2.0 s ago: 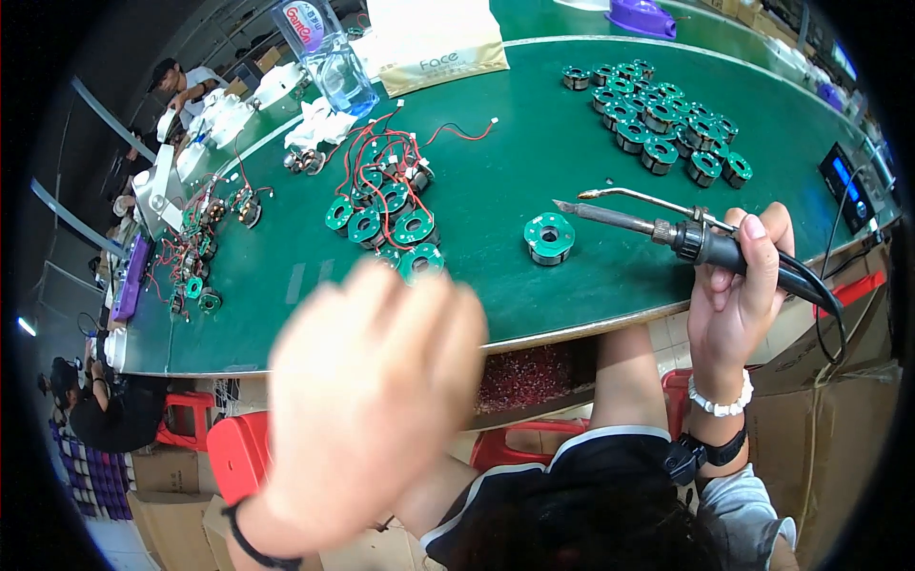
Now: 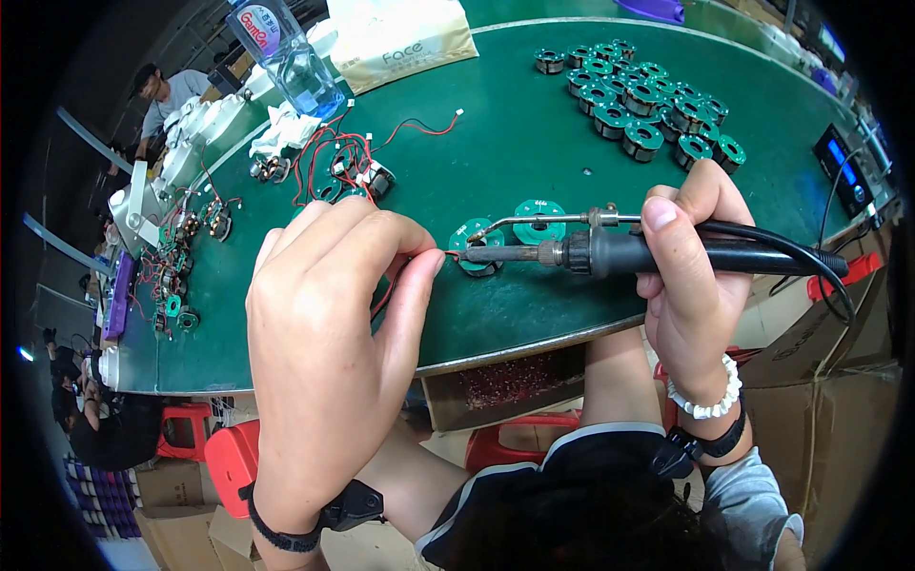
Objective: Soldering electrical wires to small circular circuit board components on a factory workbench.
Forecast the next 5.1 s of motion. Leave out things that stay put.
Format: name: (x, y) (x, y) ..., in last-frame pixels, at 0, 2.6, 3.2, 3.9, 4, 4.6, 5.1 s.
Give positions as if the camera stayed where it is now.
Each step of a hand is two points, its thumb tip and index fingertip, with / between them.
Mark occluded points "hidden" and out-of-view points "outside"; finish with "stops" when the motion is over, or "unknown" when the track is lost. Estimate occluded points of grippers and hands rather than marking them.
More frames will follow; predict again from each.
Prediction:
black soldering iron: (608, 254) (606, 256) (655, 230) (669, 231) (664, 232) stops
red and black wire lead: (440, 256) (416, 272) (473, 380) hidden hidden hidden hidden
left hand: (403, 258)/(398, 257) (401, 279)/(395, 284) (441, 412)/(439, 413) (365, 250)/(387, 220) (344, 223)/(365, 199) (345, 220)/(348, 210) (310, 192)/(310, 180)
right hand: (655, 198)/(687, 236) (651, 201)/(686, 235) (711, 185)/(727, 227) (723, 196)/(730, 239) stops

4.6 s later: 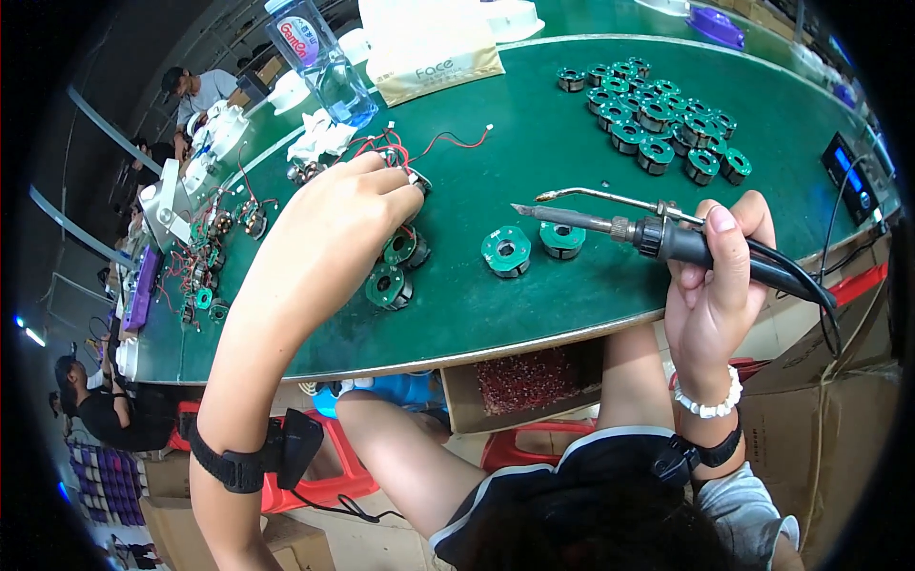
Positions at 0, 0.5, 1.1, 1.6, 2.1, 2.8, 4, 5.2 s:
black soldering iron: (669, 240) (671, 241) (685, 242) (685, 243) (688, 241) (686, 242) (695, 240) (642, 228)
round green circuit board coil: (406, 247) (417, 240) (439, 238) (415, 259) (238, 41) (154, 35) (438, 294) (438, 294)
red and black wire lead: hidden hidden hidden hidden (308, 114) (241, 99) (363, 317) (458, 209)
left hand: (387, 221)/(391, 212) (358, 194)/(359, 183) (386, 226)/(404, 204) (398, 274)/(400, 228) (201, 57)/(235, 44) (129, 55)/(148, 41) (394, 320)/(387, 275) (441, 212)/(434, 219)
right hand: (718, 206)/(730, 239) (723, 206)/(733, 242) (735, 211)/(741, 245) (739, 217)/(743, 249) (741, 216)/(743, 249) (743, 213)/(740, 250) (749, 219)/(747, 248) (693, 185)/(714, 223)

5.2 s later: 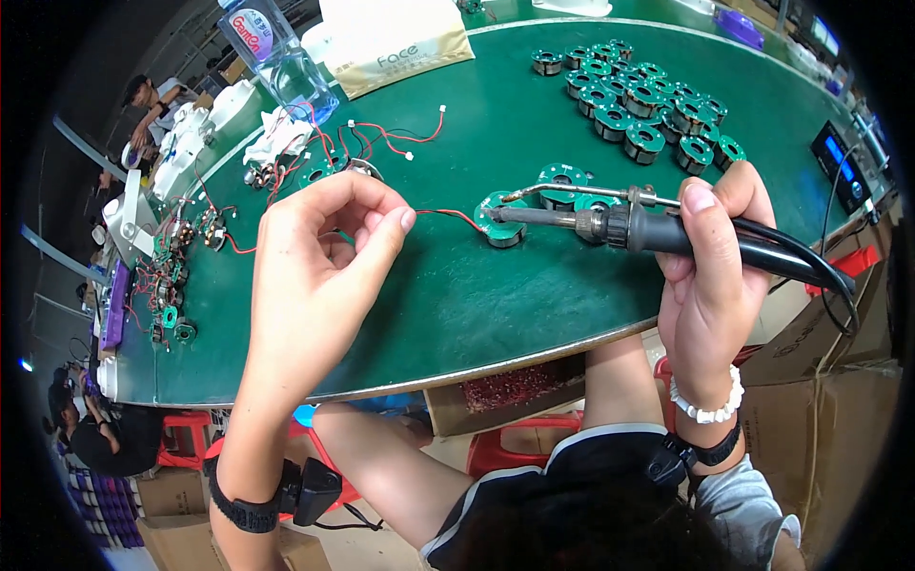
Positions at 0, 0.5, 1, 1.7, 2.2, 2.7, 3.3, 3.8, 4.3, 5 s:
black soldering iron: (636, 228) (629, 232) (625, 233) (636, 235) (635, 238) (635, 237) (632, 235) (645, 225) (660, 222) (682, 228)
red and black wire lead: (417, 213) (421, 212) (413, 218) (425, 240) (426, 239) (427, 237) (430, 250) (426, 256) (521, 448) hidden
left hand: (399, 217)/(392, 226) (399, 221)/(393, 227) (393, 226)/(382, 231) (408, 249)/(400, 257) unknown
right hand: (697, 179)/(720, 223) (679, 185)/(706, 228) (684, 181)/(710, 227) (694, 183)/(719, 230) (685, 189)/(713, 234) (688, 189)/(711, 233) (685, 191)/(707, 227) (702, 181)/(718, 222) (716, 185)/(727, 228) (744, 200)/(747, 245)

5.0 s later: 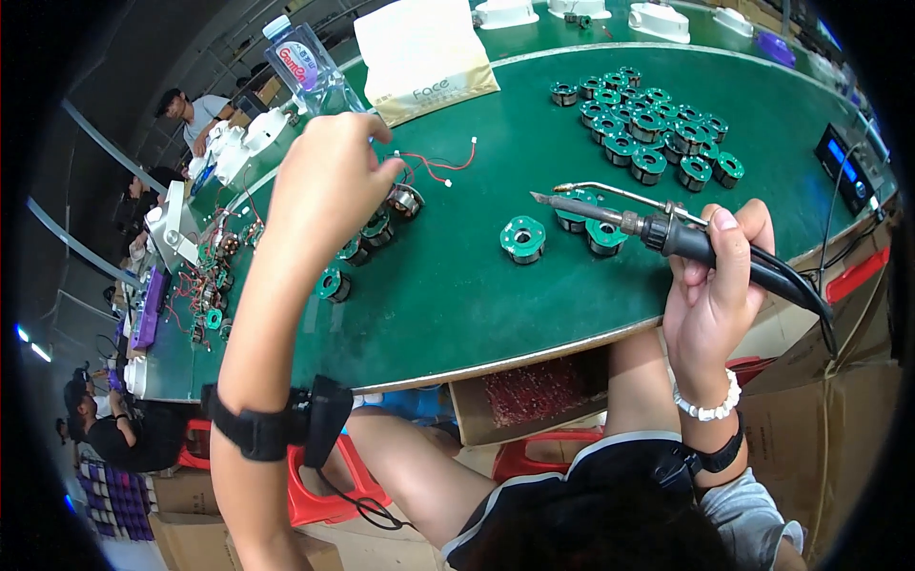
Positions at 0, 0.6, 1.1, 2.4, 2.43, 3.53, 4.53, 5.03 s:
black soldering iron: (675, 237) (680, 235) (684, 233) (621, 271) stops
round green circuit board coil: hidden (375, 196) (352, 228) (504, 288) stops
round green circuit board coil: (405, 201) (421, 207) (429, 219) stops
red and black wire lead: hidden (377, 146) (288, 164) (425, 225) (426, 224) (425, 232) (400, 257) (405, 267)
red and black wire lead: (432, 163) (466, 160) (480, 183) stops
left hand: (381, 161)/(377, 145) (359, 120)/(362, 114) (238, 129)/(245, 122) (384, 253)/(366, 253) (384, 253)/(366, 249) (377, 265)/(358, 245) (356, 280)/(344, 262) (358, 301)/(353, 252)
right hand: (726, 210)/(733, 248) (727, 211)/(735, 243) (734, 210)/(737, 252) (663, 217)/(693, 252) (661, 218)/(691, 252) stops

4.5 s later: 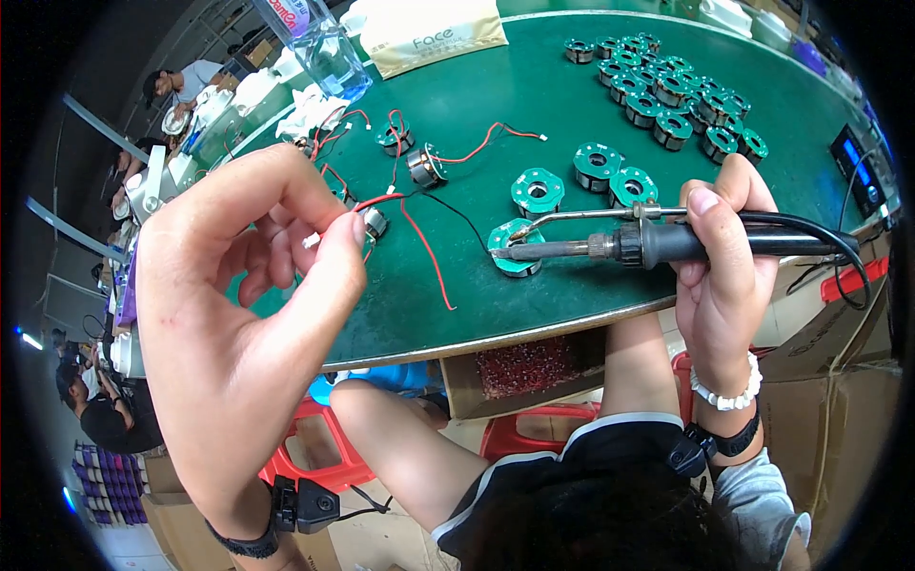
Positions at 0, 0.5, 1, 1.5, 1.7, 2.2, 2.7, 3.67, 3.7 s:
black soldering iron: (650, 244) (648, 242) (648, 241) (669, 230) (689, 221) (699, 217) (713, 206) (657, 142) (652, 137)
round green circuit board coil: (426, 167) (426, 167) (426, 167) (426, 167) (426, 167) (426, 167) (456, 163) (495, 158) (492, 157)
red and black wire lead: (397, 198) (404, 211) (408, 215) (394, 218) (438, 273) hidden hidden hidden hidden
red and black wire lead: (495, 126) (495, 126) (495, 126) (495, 126) (495, 126) (495, 126) (495, 126) (452, 83) (462, 82)
left hand: (342, 227)/(327, 203) (343, 253)/(339, 189) (347, 263)/(339, 198) (335, 259)/(324, 227) (357, 338)/(337, 353) (518, 437)/(508, 392) (426, 145)/(407, 120) (434, 113)/(415, 110) (442, 114)/(426, 109)
right hand: (695, 187)/(724, 230) (698, 185)/(723, 227) (697, 186)/(719, 225) (716, 178)/(736, 222) (737, 177)/(751, 224) (753, 185)/(756, 229) (774, 183)/(764, 223) (691, 101)/(717, 144) (686, 97)/(714, 140)

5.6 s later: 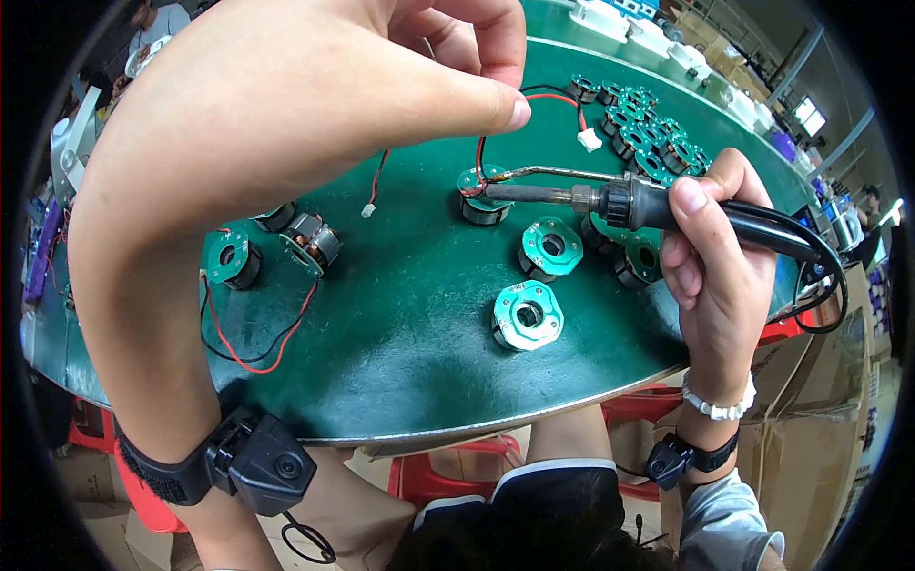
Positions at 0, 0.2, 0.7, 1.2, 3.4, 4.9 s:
black soldering iron: (638, 203) (630, 199) (638, 195) (678, 208) hidden (700, 206)
right hand: (686, 174)/(700, 201) (682, 172)/(704, 207) (687, 170)/(709, 206) (719, 180)/(740, 223) unknown

